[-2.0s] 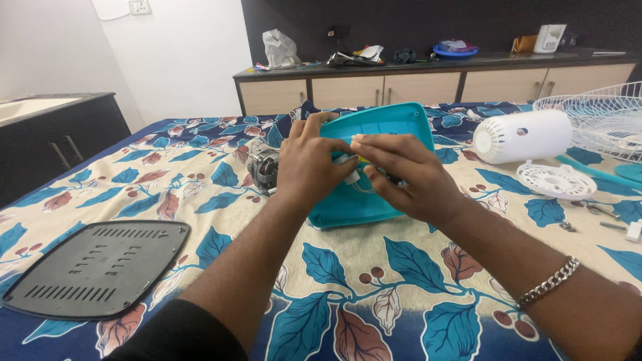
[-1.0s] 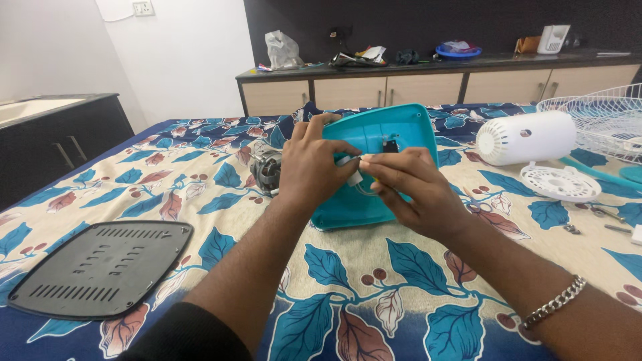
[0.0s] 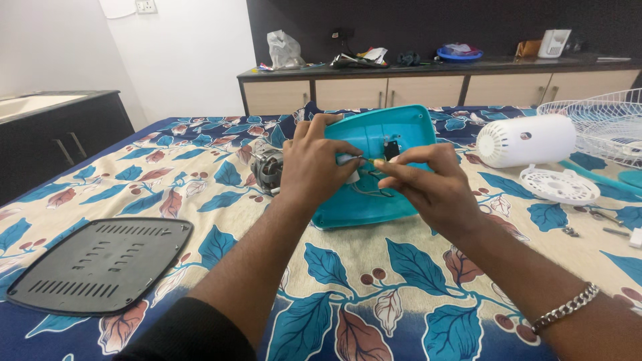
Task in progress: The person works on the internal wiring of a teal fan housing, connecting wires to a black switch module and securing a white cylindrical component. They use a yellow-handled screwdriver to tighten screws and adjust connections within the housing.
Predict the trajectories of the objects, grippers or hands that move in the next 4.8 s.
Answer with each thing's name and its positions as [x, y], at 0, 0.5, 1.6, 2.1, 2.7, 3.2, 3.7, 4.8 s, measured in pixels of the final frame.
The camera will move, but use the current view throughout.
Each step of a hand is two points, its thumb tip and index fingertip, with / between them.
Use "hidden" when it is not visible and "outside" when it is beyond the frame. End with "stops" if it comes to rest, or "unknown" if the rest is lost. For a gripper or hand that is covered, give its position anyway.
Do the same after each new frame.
right hand: [387, 189]/[380, 164] [379, 190]/[367, 170] [370, 186]/[367, 169] [392, 178]/[374, 156] [387, 176]/[372, 155] [380, 182]/[365, 161] [381, 174]/[373, 146] [399, 172]/[379, 149]

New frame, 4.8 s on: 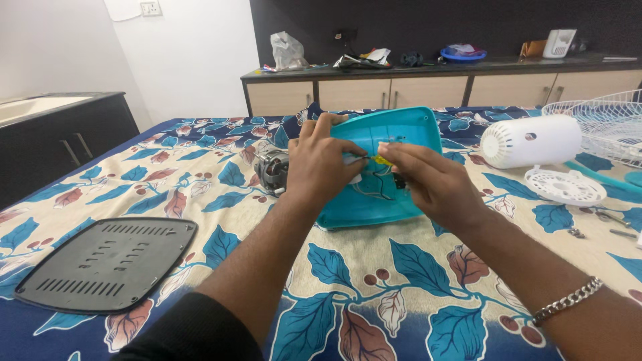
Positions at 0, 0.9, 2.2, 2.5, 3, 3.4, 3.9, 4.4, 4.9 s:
yellow-handled screwdriver: [382, 159] hidden [507, 174] [512, 210] [504, 208] stops
left hand: [365, 168]/[362, 155] [363, 167]/[362, 154] [358, 168]/[353, 153] [339, 165]/[329, 148] [197, 196]/[191, 193] [156, 271]/[164, 263] [149, 285]/[154, 283] [249, 216]/[250, 209] [397, 175]/[394, 164]
right hand: [402, 171]/[382, 148] [374, 189]/[366, 173] [500, 179]/[502, 168] [495, 194]/[503, 182] [472, 145]/[480, 141] [434, 177]/[438, 168] [419, 183]/[421, 177] [406, 166]/[400, 168] [408, 162]/[398, 176]

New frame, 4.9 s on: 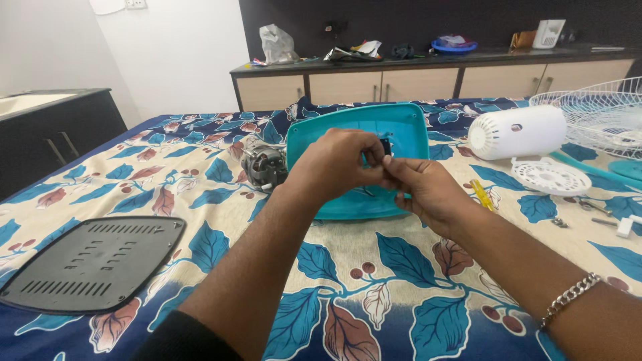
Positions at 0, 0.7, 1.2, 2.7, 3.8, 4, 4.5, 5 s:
black switch module: [385, 151] [385, 160] [390, 163] stops
left hand: [378, 170]/[376, 160] [387, 174]/[364, 150] [389, 167]/[378, 154] [371, 133]/[382, 120] [386, 150]/[385, 139] [388, 149]/[389, 135] [392, 168]/[387, 137] [389, 172]/[390, 135]
right hand: [390, 157]/[381, 172] [416, 157]/[415, 152] [404, 173]/[403, 169] [403, 175]/[406, 171] [402, 176]/[404, 174] [400, 176]/[404, 174] [401, 176]/[406, 172] [410, 155]/[411, 143]

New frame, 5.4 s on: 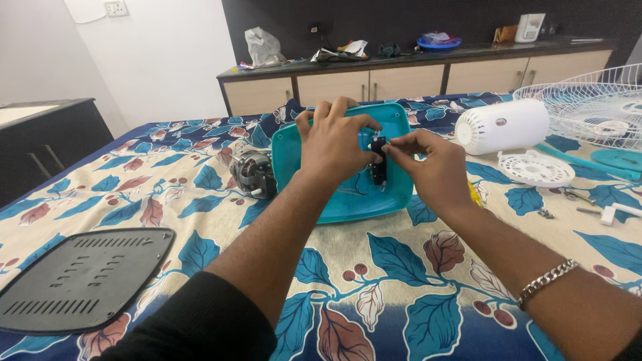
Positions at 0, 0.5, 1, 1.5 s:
right hand: [388, 152]/[392, 143] [380, 138]/[383, 131] [381, 142]/[382, 134] [382, 142]/[384, 138]

